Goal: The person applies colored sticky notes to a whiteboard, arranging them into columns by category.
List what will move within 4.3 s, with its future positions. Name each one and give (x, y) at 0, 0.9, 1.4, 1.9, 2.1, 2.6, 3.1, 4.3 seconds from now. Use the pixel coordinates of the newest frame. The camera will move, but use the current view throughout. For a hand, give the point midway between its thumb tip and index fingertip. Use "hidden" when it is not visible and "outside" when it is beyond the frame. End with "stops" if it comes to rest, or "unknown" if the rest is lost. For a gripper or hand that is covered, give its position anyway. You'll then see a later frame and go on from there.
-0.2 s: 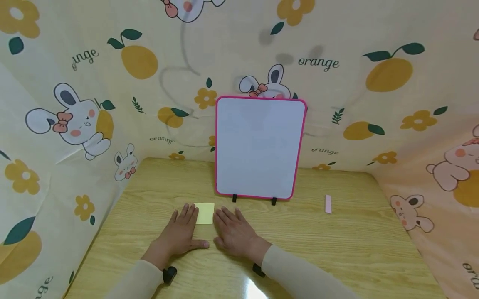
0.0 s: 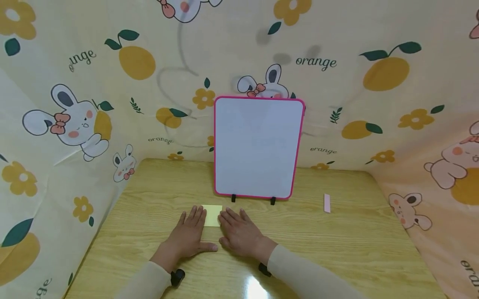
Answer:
yellow sticky note pad: (212, 216) (238, 220) (238, 222) (237, 223) (236, 223) (237, 223) (237, 223) hidden
left hand: (216, 227) (236, 233) (237, 233) unknown
right hand: (224, 227) (248, 230) (249, 233) (246, 232) (246, 231) (246, 231) (249, 231) (252, 228)

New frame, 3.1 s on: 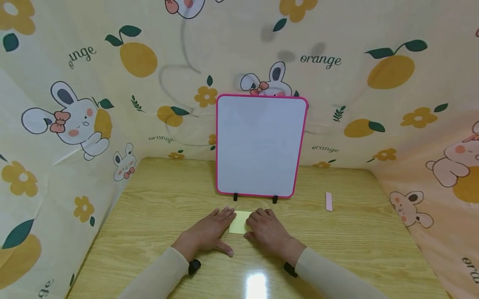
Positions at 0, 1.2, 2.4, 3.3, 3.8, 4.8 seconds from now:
yellow sticky note: hidden (238, 219) (240, 217) (239, 209) (240, 204) (243, 156)
right hand: (251, 230) (254, 227) (257, 223) (256, 208) (257, 201) (259, 163)

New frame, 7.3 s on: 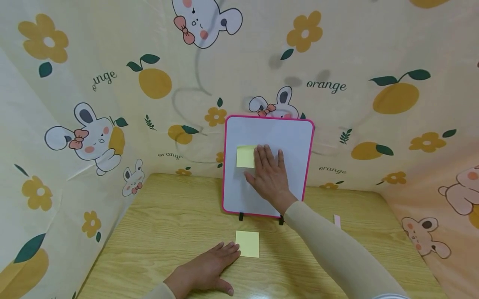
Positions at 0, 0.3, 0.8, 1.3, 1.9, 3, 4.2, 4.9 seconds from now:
left hand: (242, 271) (245, 264) (240, 202) (252, 165) (244, 163) (249, 161) (243, 167) (245, 178)

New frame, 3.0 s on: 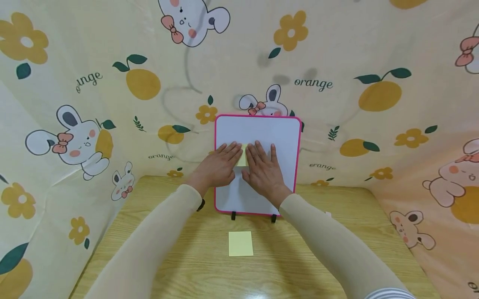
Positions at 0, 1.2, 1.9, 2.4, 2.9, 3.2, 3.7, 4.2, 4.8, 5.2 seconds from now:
left hand: (241, 161) (235, 166) (237, 177) unknown

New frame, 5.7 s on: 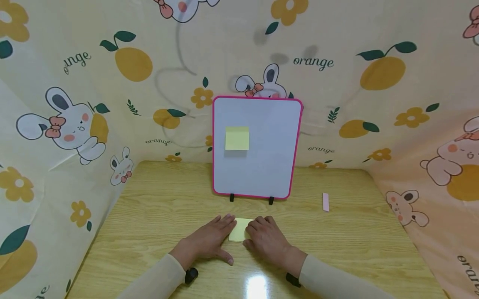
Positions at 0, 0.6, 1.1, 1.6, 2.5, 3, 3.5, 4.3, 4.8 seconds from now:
yellow sticky note: (239, 229) (240, 228) (240, 226) (240, 225) (240, 224) (239, 220) (239, 214) (243, 187) (234, 166)
left hand: (240, 240) (240, 241) (240, 240) (233, 239) (240, 255) stops
right hand: (251, 237) (257, 234) (259, 231) (257, 233) (257, 229) (256, 219) (256, 210) (257, 192) (250, 173)

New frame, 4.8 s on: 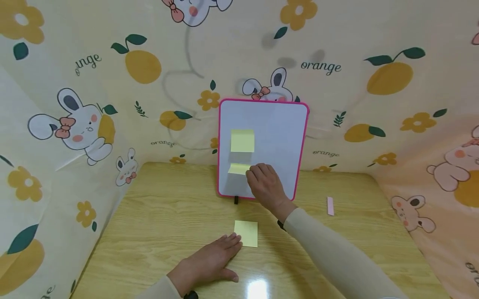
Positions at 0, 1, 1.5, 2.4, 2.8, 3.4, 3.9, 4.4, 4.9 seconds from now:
right hand: (256, 175) (254, 169) (255, 171) (251, 174) (243, 173) (248, 173) stops

